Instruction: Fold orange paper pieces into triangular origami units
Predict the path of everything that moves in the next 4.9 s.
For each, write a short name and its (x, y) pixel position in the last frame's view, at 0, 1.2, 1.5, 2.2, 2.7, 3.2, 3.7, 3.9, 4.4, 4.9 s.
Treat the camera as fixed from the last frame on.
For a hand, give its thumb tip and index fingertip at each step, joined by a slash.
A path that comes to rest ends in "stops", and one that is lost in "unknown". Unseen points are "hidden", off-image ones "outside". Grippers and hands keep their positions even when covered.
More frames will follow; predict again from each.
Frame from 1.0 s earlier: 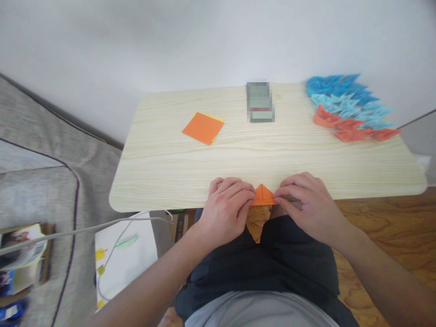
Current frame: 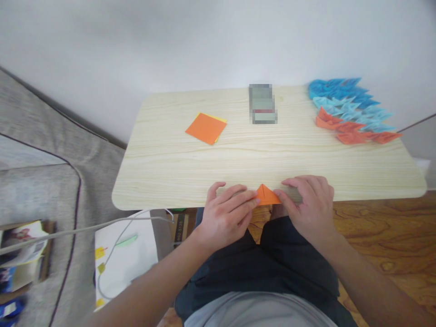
folded orange paper: (265, 195) (267, 211) (270, 210) (270, 210) (273, 214) (289, 146) outside outside outside outside
left hand: (249, 209)/(263, 205) (259, 206)/(263, 205) (260, 205)/(265, 207) (265, 213)/(266, 199) (273, 210)/(273, 213) (287, 139)/(287, 146) outside outside outside outside
right hand: (280, 191)/(285, 184) (278, 207)/(277, 204) (284, 206)/(283, 205) (283, 208)/(280, 203) (280, 210)/(275, 210) (307, 144)/(297, 148) outside outside outside outside

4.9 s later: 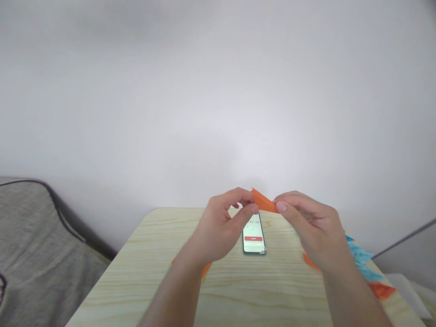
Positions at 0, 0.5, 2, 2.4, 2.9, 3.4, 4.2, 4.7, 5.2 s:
folded orange paper: (263, 202) (270, 211) (270, 224) (272, 211) (270, 202) (268, 195) (274, 201) (281, 198) (279, 203)
left hand: (257, 205)/(264, 206) (261, 208)/(266, 210) (264, 211)/(269, 217) (262, 207)/(270, 210) (258, 207)/(267, 201) (253, 205)/(261, 195) (257, 206)/(267, 196) (261, 206)/(266, 196) (265, 199)/(271, 191)
right hand: (278, 205)/(273, 210) (280, 214)/(270, 216) (278, 225)/(286, 225) (282, 213)/(284, 214) (278, 210)/(276, 207) (278, 209)/(273, 201) (277, 212)/(273, 206) (281, 207)/(276, 200) (266, 230)/(262, 210)

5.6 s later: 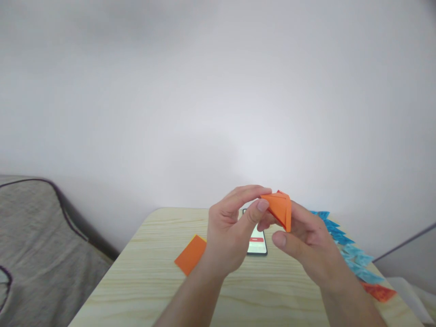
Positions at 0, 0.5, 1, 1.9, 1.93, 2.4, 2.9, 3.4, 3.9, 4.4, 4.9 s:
folded orange paper: (280, 207) (278, 199) (275, 199) (275, 217) (275, 217) (274, 218) (273, 224) (276, 228) (273, 219) (276, 215) (273, 213)
left hand: (266, 203)/(272, 193) (271, 208)/(272, 193) (270, 206)/(264, 197) (265, 223)/(266, 221) (265, 223)/(265, 221) (264, 219)/(262, 214) (268, 216)/(272, 215) (269, 219)/(269, 224) (269, 219)/(274, 223) (267, 218)/(280, 215) (262, 216)/(270, 212)
right hand: (272, 233)/(265, 215) (279, 215)/(275, 215) (283, 211)/(281, 207) (283, 218)/(284, 214) (283, 217)/(284, 214) (281, 216)/(287, 210) (280, 219)/(280, 213) (279, 217)/(277, 217) (279, 215)/(279, 208) (280, 222)/(280, 219) (283, 219)/(281, 215)

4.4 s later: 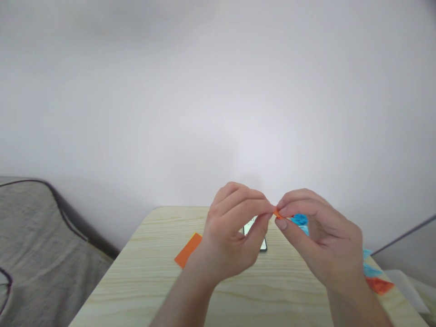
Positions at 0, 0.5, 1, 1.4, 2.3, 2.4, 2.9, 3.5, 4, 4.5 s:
folded orange paper: (277, 213) (274, 212) (280, 209) (273, 210) (274, 213) (274, 212) (274, 209) (277, 212) (261, 200) (269, 198)
left hand: (267, 217)/(282, 214) (263, 215)/(271, 211) (267, 211)/(269, 211) (269, 211)/(266, 210) (270, 211)/(273, 212) (271, 212)/(274, 214) (266, 207)/(265, 211) (270, 208)/(268, 215) (255, 196)/(254, 202) (268, 206)/(265, 205)
right hand: (281, 220)/(281, 218) (284, 218)/(283, 214) (273, 217)/(272, 212) (276, 217)/(271, 218) (280, 215)/(277, 212) (282, 214)/(278, 213) (273, 217)/(269, 217) (269, 216)/(268, 224) (271, 213)/(263, 223) (272, 206)/(273, 215)

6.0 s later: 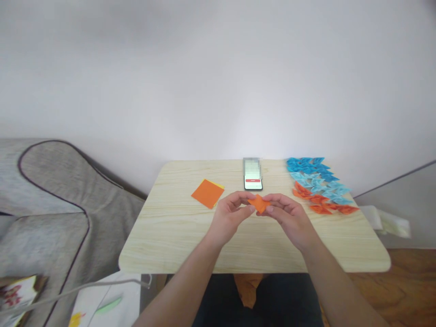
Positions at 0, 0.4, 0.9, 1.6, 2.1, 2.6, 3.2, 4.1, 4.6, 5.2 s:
folded orange paper: (260, 204) (262, 214) (254, 226) (254, 226) (253, 227) (255, 227) (255, 227) (258, 227) (256, 225) (254, 223)
left hand: (257, 207)/(256, 199) (256, 211)/(256, 210) (251, 229)/(255, 227) (249, 224)/(246, 227) (248, 225)/(251, 220) (248, 225)/(254, 221) (250, 227)/(256, 220) (252, 228)/(257, 230) (252, 230)/(254, 231) (249, 226)/(250, 227)
right hand: (267, 208)/(263, 200) (268, 215)/(264, 210) (262, 229)/(258, 226) (259, 223)/(261, 224) (259, 223)/(262, 225) (262, 224)/(260, 222) (263, 224)/(262, 221) (262, 230)/(259, 227) (263, 233)/(259, 230) (260, 229)/(261, 226)

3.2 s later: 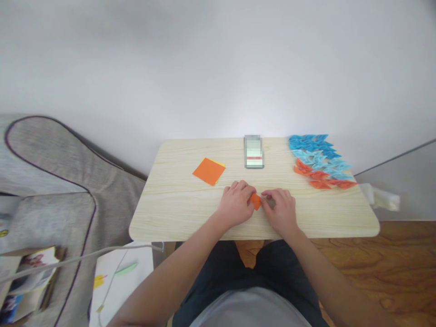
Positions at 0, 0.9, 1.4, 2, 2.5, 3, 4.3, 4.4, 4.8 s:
left hand: (250, 201)/(256, 195) (253, 201)/(258, 203) (252, 203)/(255, 204) (250, 200)/(251, 201) (249, 200)/(249, 201) (249, 197)/(247, 201) (246, 200)/(250, 198) stops

